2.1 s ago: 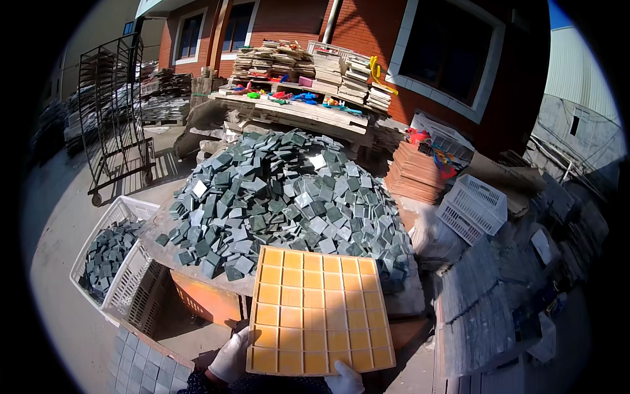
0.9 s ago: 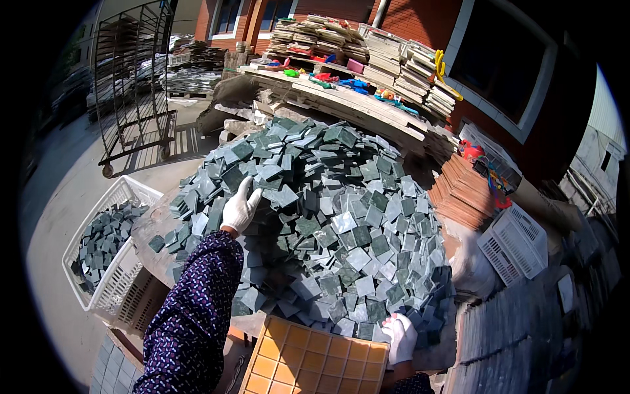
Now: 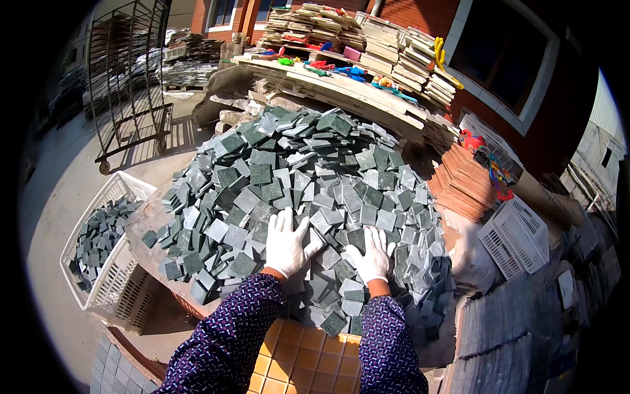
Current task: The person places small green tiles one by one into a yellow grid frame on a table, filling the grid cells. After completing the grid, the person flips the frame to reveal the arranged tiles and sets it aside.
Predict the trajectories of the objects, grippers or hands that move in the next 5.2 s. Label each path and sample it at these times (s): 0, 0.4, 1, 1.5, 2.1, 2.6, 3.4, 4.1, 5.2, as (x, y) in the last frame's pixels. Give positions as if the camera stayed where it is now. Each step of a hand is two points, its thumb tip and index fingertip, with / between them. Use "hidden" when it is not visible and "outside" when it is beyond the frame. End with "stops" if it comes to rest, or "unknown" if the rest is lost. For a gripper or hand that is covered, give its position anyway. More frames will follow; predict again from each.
bunch of green stone tiles: (330, 258) (334, 287) (325, 310) (323, 337) (318, 365) (310, 374) stops
dark green square tile: hidden hidden hidden hidden hidden hidden hidden (412, 326) outside
left hand: (320, 241)/(306, 216) (330, 289)/(329, 275) (323, 302)/(314, 275) (312, 334)/(316, 315) (303, 361)/(293, 334) outside/(299, 385) outside/(280, 381) outside/(280, 378) outside/(274, 376)
right hand: (348, 249)/(367, 231) (332, 289)/(347, 267) (339, 297)/(348, 273) (341, 326)/(337, 311) (337, 329)/(351, 312) outside/(300, 386) (384, 302)/(383, 295) (403, 326)/(407, 324) outside/(359, 388)

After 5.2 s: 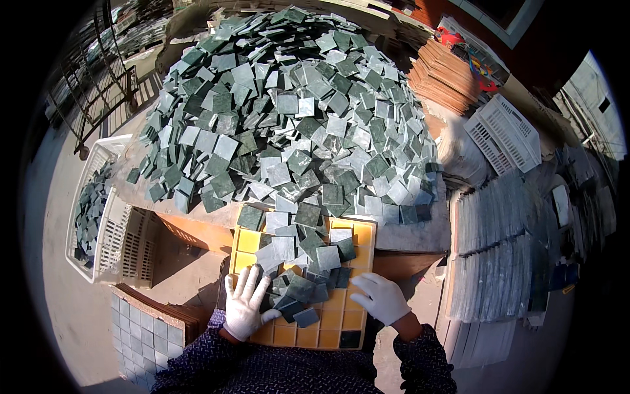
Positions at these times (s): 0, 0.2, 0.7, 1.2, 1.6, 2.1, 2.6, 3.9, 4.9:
gray-green square tile: hidden hidden hidden hidden hidden (293, 313) (309, 315) (329, 338) hidden
left hand: (280, 315)/(267, 278) (281, 315)/(270, 279) (285, 317)/(275, 283) (287, 317)/(276, 282) (242, 301)/(233, 277) (245, 337)/(238, 314) (257, 333)/(257, 315) (261, 339)/(260, 316) (261, 315)/(263, 295)
right hand: (354, 293)/(354, 278) (341, 196)/(340, 185) (337, 187)/(351, 173) (379, 158)/(380, 156) (295, 302)/(300, 295) (297, 325)/(299, 310) (304, 323)/(322, 298) (330, 347)/(333, 326) (293, 320)/(290, 301)

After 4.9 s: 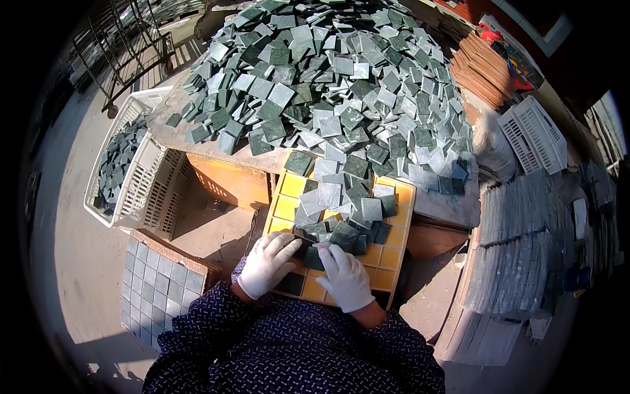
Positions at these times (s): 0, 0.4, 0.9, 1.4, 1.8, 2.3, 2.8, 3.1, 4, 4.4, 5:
dark green square tile: (314, 258) (345, 287) (335, 292) stops
dark green square tile: (298, 248) (304, 263) (316, 290) stops
gray-green square tile: hidden (327, 256) (327, 256) (331, 254) (316, 269) (318, 268) (321, 269) (323, 269) hidden hidden hidden
gray-green square tile: hidden hidden (355, 244) (352, 248) (347, 274) (342, 269) (355, 266) (347, 267) (347, 268) (347, 273) (343, 272)
left hand: (292, 267)/(298, 243) (297, 278)/(304, 253) (311, 301)/(317, 280) (326, 270)/(328, 247) (308, 267)/(315, 255) (306, 281)/(310, 254) (311, 282)/(320, 258) (312, 283)/(321, 258) (333, 279)/(344, 262) (330, 289)/(344, 266) (325, 301)/(335, 271)
right hand: (323, 275)/(325, 252) (344, 298)/(349, 274) (333, 297)/(335, 279) (358, 249)/(361, 235) (356, 269)/(353, 260) (344, 281)/(346, 257) (359, 271)/(349, 262) (356, 266)/(350, 254) (372, 275)/(374, 263) (365, 295)/(368, 282) (363, 285)/(364, 267)

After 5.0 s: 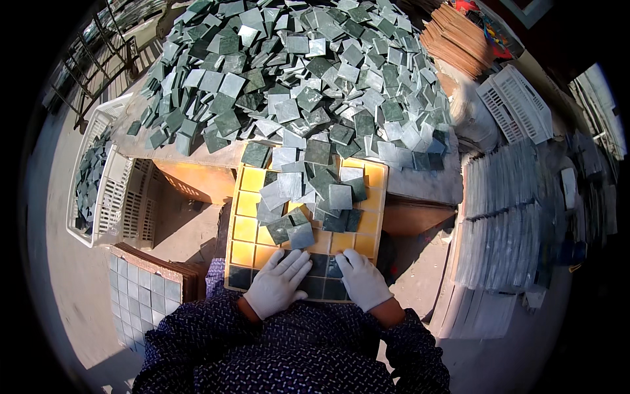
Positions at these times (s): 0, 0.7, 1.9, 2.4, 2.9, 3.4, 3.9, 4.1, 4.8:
veined green square tile: (341, 196) (339, 194) (361, 270) stops
gray-green square tile: (281, 230) (283, 228) (246, 259) (264, 258) (269, 260) stops
gray-green square tile: (300, 235) (300, 235) (300, 235) (300, 235) (296, 246) (262, 249) (246, 253) stops
veined green square tile: hidden hidden (296, 221) (296, 221) (296, 221) (296, 221) (296, 221) (300, 222) (297, 238)
left hand: (302, 296)/(309, 264) (279, 245)/(279, 215) (237, 251)/(244, 247) (255, 276)/(257, 262) (269, 274)/(269, 249) (228, 258)/(225, 245) (245, 262)/(245, 238) (248, 265)/(248, 243) (247, 249)/(241, 223)
right hand: (341, 275)/(339, 256) (345, 209)/(340, 184) (365, 266)/(366, 250) (340, 259)/(340, 245) (296, 262)/(308, 230) (277, 246)/(275, 235) (262, 249)/(264, 230) (295, 239)/(308, 209) (317, 244)/(323, 221)

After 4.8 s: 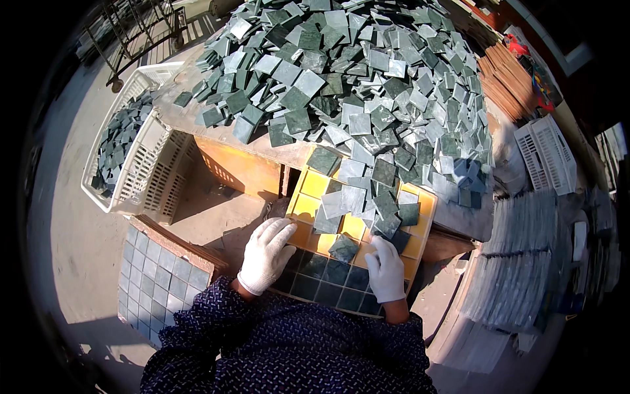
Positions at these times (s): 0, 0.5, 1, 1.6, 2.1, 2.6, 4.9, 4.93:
veined green square tile: (344, 248) (343, 255) (135, 163) hidden hidden hidden hidden hidden
dark green square tile: hidden hidden hidden (359, 235) (343, 245) (319, 242) stops
gray-green square tile: hidden hidden hidden (336, 204) (291, 238) (298, 236) stops
dark green square tile: hidden hidden hidden hidden hidden (391, 250) (404, 253) (405, 255)
left hand: (293, 251)/(294, 225) (329, 250)/(321, 208) (137, 165)/(135, 160) (332, 219)/(329, 191) (284, 236)/(283, 229) (292, 249)/(295, 225) (366, 252)/(379, 229) (367, 251)/(381, 227)
right hand: (361, 258)/(371, 237) (334, 271)/(346, 243) (348, 212)/(349, 190) (366, 229)/(365, 221) (350, 240)/(348, 234) (320, 256)/(321, 241) (392, 261)/(412, 243) (397, 263)/(415, 244)

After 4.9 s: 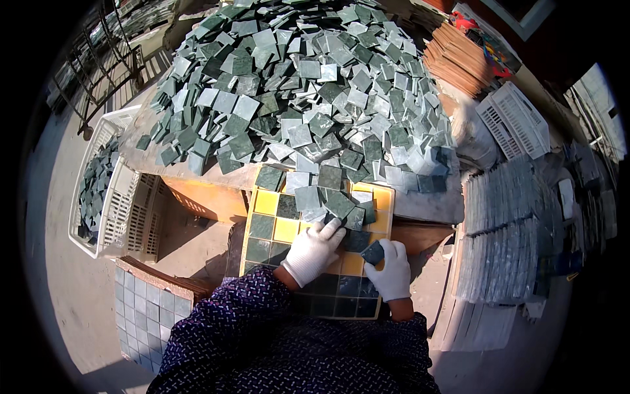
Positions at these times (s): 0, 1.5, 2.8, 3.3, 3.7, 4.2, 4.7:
veined green square tile: (368, 288) (368, 288) (368, 288) (383, 283) (325, 274) hidden hidden
dark green square tile: (372, 253) (357, 256) (373, 265) (373, 265) (373, 265) (373, 265) hidden
dark green square tile: (355, 241) (331, 261) (353, 263) stops
dark green square tile: hidden (361, 213) (361, 213) (361, 213) (361, 213) (361, 212) (379, 266)
left hand: (333, 256)/(341, 230) (326, 274)/(334, 248) (324, 317)/(339, 289) (344, 305)/(357, 282) (313, 262)/(316, 255) (139, 190)/(143, 183) (333, 242)/(347, 219)
right hand: (367, 263)/(380, 241) (355, 268)/(358, 245) (375, 291)/(377, 282) (377, 287)/(380, 278) (382, 295)/(383, 283) (361, 233)/(370, 212) (381, 275)/(383, 255)

